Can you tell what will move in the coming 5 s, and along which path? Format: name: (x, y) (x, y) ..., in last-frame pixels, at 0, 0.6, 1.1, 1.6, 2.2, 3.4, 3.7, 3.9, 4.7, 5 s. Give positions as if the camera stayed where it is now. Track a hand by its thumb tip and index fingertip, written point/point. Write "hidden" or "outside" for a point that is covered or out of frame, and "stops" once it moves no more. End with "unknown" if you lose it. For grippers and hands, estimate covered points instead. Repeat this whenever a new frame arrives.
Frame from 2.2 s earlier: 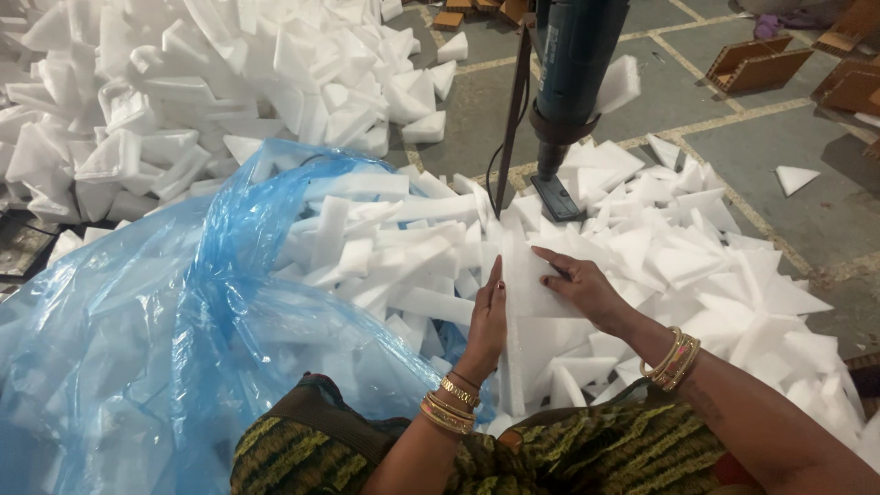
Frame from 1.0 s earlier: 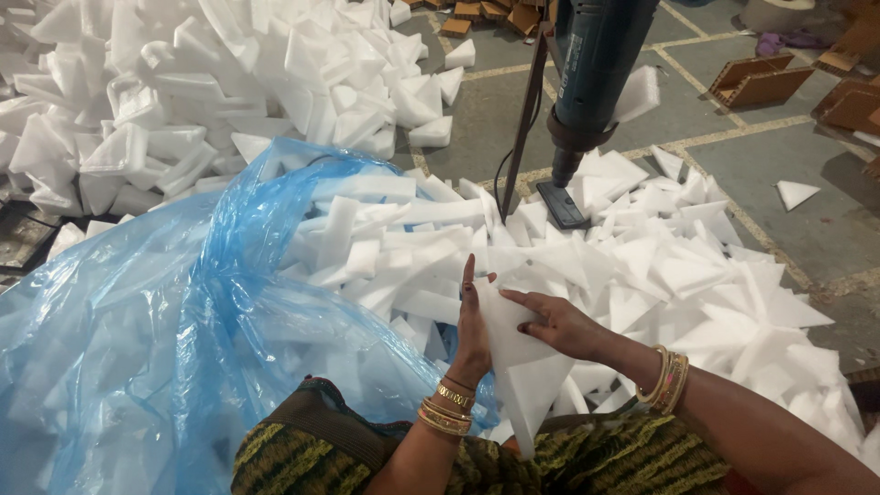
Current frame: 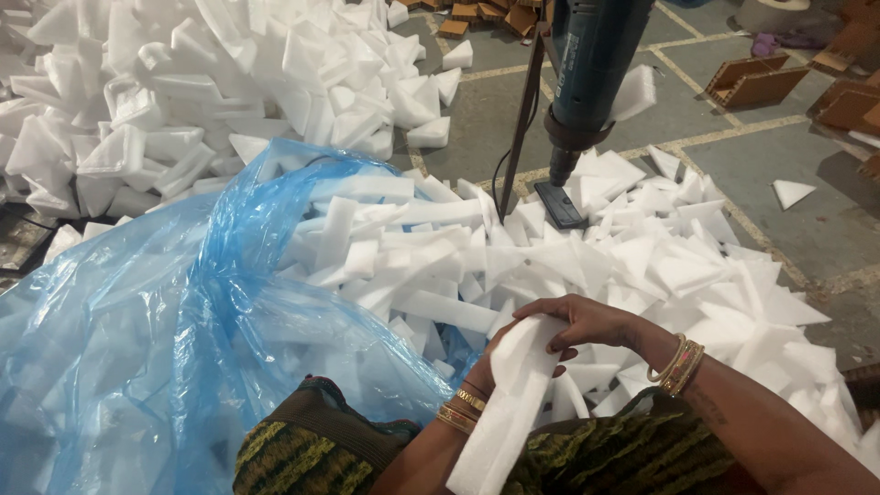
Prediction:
white foam corner piece: (512, 388) (501, 324) (526, 279) (541, 283) (551, 322) (551, 293) (537, 231) (530, 221) (547, 331) (548, 337)
left hand: (526, 315)/(560, 320) (528, 317)/(532, 285) (477, 283)/(475, 252) (522, 308)/(499, 255) (546, 331)/(535, 274) (538, 294)/(535, 248) (526, 225)/(526, 184) (522, 210)/(523, 170) (548, 327)/(546, 274) (549, 331)/(549, 276)
right hand: (557, 352)/(515, 315) (569, 316)/(547, 277) (597, 257)/(588, 247) (599, 251)/(593, 231) (563, 266)/(546, 263) (560, 232)/(542, 232) (554, 173)/(538, 176) (549, 165)/(536, 170) (568, 263)/(544, 259) (569, 267)/(546, 261)

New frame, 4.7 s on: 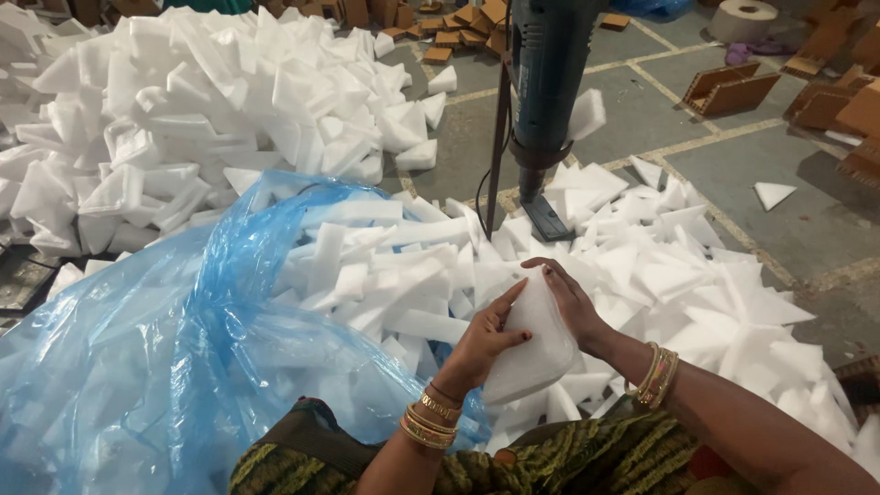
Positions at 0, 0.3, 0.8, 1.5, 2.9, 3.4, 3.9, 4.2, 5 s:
white foam corner piece: (531, 340) (532, 345) (538, 346) (529, 331) (541, 311) (506, 292) (532, 309) (536, 320) (529, 273)
left hand: (530, 336)/(527, 283) (532, 339)/(530, 286) (536, 345)/(539, 290) (529, 333)/(526, 280) (518, 334)/(532, 283) (494, 299)/(455, 257) (520, 317)/(503, 268) (530, 331)/(513, 275) (519, 277)/(509, 238)
right hand: (548, 272)/(525, 269) (549, 276)/(527, 271) (553, 275)/(535, 272) (548, 272)/(536, 247) (548, 282)/(525, 281) (536, 296)/(540, 263) (548, 267)/(539, 250) (544, 272)/(534, 259) (542, 228)/(529, 223)

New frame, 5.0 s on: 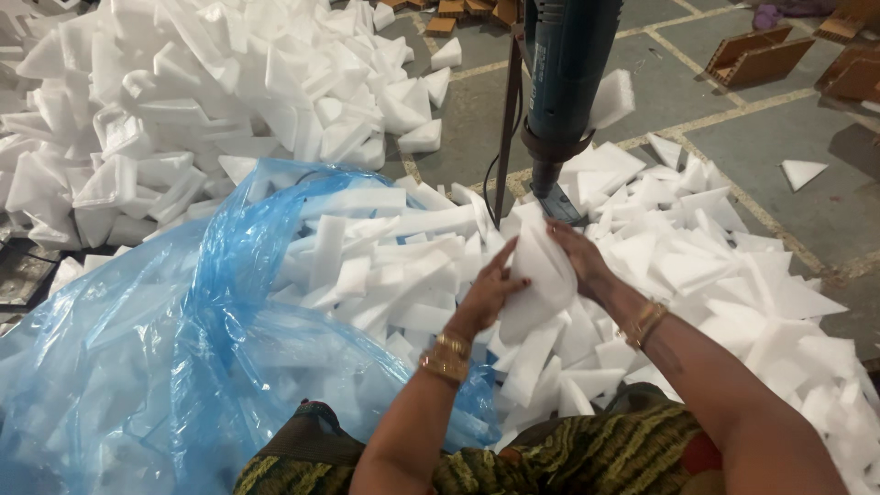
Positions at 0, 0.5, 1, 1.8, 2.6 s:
white foam corner piece: (538, 275) (527, 272) (528, 332) (538, 347) hidden
left hand: (527, 281)/(517, 237) (519, 276)/(510, 236) (523, 330)/(510, 279) (540, 351)/(534, 291) (229, 155)/(159, 116)
right hand: (552, 228)/(538, 221) (540, 225)/(523, 221) (532, 272)/(508, 261) (552, 279)/(540, 284) (537, 313)/(530, 311)

